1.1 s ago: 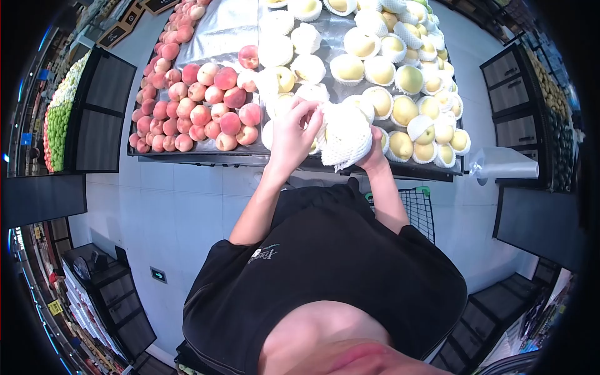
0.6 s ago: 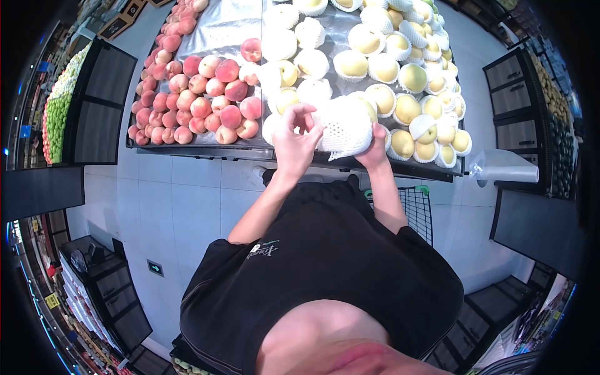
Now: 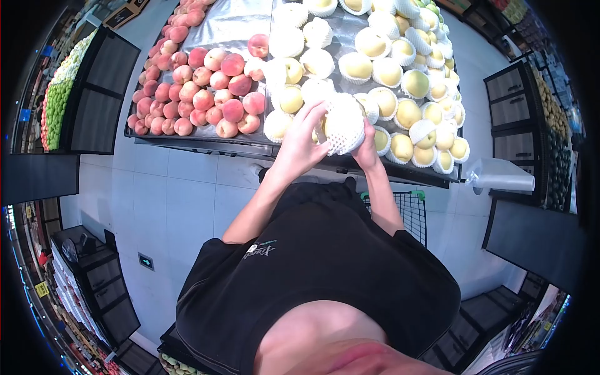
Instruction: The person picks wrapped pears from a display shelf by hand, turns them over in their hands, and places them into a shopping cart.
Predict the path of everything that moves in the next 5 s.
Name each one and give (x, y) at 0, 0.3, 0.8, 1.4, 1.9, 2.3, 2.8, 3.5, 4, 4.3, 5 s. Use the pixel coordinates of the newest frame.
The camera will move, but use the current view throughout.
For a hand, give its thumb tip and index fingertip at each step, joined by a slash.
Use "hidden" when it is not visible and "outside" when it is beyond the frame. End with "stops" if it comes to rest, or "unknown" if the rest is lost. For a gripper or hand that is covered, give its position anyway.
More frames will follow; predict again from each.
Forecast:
yellow-green pear in white foam net: (343, 124) (336, 128) (340, 131) (332, 130) (311, 131) (318, 132) (345, 155) (344, 139) (410, 167) (407, 202) (370, 218)
yellow pear in white foam net: (367, 108) (367, 108) (367, 108) (367, 108) (367, 108) (367, 108) (367, 108) (367, 108) (366, 111) (366, 109) (364, 150)
left hand: (334, 141)/(329, 106) (343, 148)/(331, 101) (337, 148)/(335, 108) (334, 147)/(318, 107) (309, 147)/(312, 118) (327, 152)/(302, 110) (336, 179)/(350, 130) (348, 157)/(342, 120) (360, 127)/(375, 102) (363, 127)/(376, 101) (342, 121)/(382, 143)
right hand: (364, 118)/(344, 102) (356, 122)/(341, 99) (352, 130)/(339, 110) (337, 148)/(339, 106) (314, 155)/(317, 106) (349, 128)/(325, 116) (361, 164)/(351, 121) (365, 135)/(344, 120) (434, 177)/(410, 156) (427, 219)/(412, 190) (392, 243)/(381, 195)

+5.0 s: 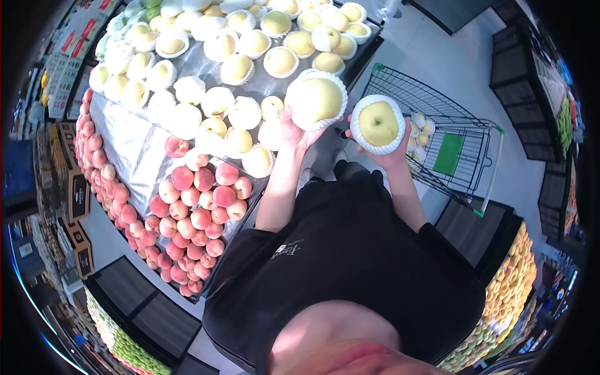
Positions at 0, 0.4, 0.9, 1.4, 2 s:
yellow-green pear in white foam net: (378, 124) (404, 142) (433, 149) (418, 113) (404, 108)
yellow pear in white foam net: (316, 99) (371, 111) (422, 118) (401, 115) (402, 117)
left hand: (281, 107)/(317, 80) (346, 101)/(378, 95) (412, 106)/(421, 110) (408, 119)/(397, 112) (408, 123)/(394, 114)
right hand: (410, 116)/(363, 104) (431, 137)/(400, 123) (441, 145)/(428, 139) (416, 110)/(421, 112) (401, 108)/(409, 107)

